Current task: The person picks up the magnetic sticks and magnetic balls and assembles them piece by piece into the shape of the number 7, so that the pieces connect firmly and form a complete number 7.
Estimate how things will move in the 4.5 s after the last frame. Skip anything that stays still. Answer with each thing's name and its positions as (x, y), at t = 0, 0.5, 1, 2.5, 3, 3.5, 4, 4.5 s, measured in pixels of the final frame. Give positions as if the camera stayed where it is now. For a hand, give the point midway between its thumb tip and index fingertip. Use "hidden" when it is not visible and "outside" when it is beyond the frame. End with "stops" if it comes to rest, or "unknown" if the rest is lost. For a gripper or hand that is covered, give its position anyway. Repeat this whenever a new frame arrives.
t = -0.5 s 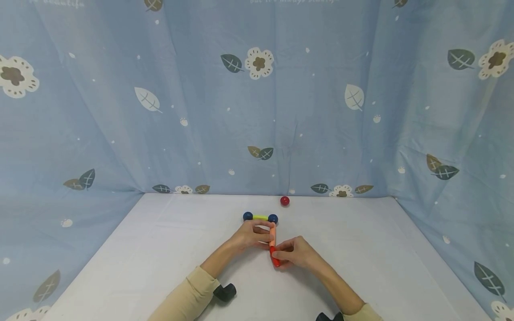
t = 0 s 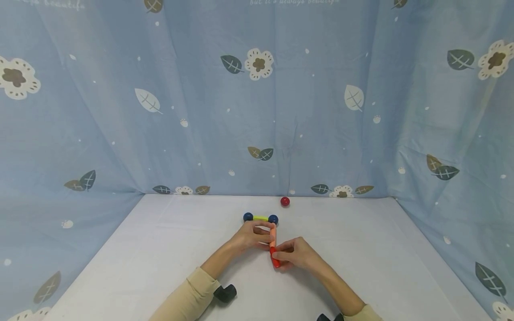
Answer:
right hand: (271, 257) (271, 257) (271, 257) (273, 256) (277, 254) (282, 246) (287, 241) (287, 237)

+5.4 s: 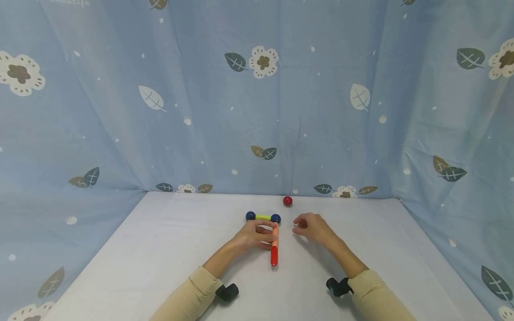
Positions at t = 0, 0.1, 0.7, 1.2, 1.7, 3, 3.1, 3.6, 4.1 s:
right hand: (292, 230) (293, 229) (294, 219) (295, 213) (291, 209) (286, 203) stops

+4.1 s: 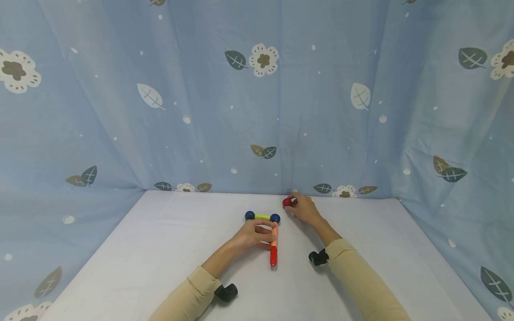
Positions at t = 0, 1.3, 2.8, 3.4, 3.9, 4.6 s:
red magnetic ball: (287, 203) (284, 210) (289, 228) (289, 234) (289, 240) (286, 247)
right hand: (285, 205) (282, 214) (287, 232) (287, 239) (287, 245) (285, 253)

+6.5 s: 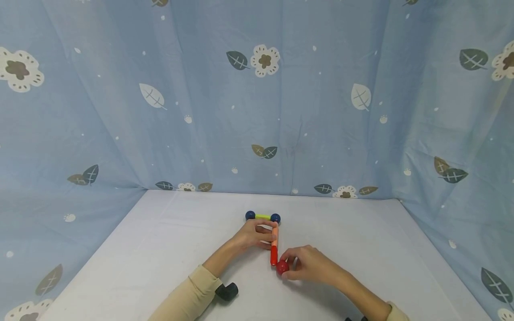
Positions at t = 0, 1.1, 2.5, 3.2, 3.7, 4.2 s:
red magnetic ball: (282, 267) (278, 271) (272, 272) stops
right hand: (280, 274) (275, 279) (272, 279) (274, 278) (275, 272) (269, 276)

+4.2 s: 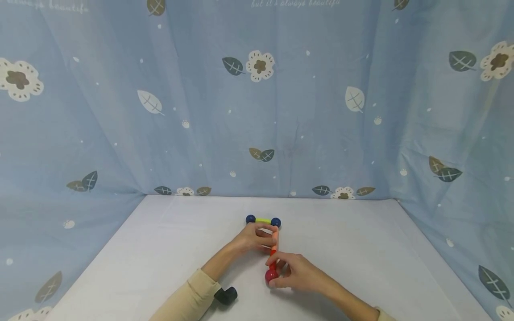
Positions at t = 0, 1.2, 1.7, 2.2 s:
left hand: (274, 238) (249, 216) (245, 219) (247, 221)

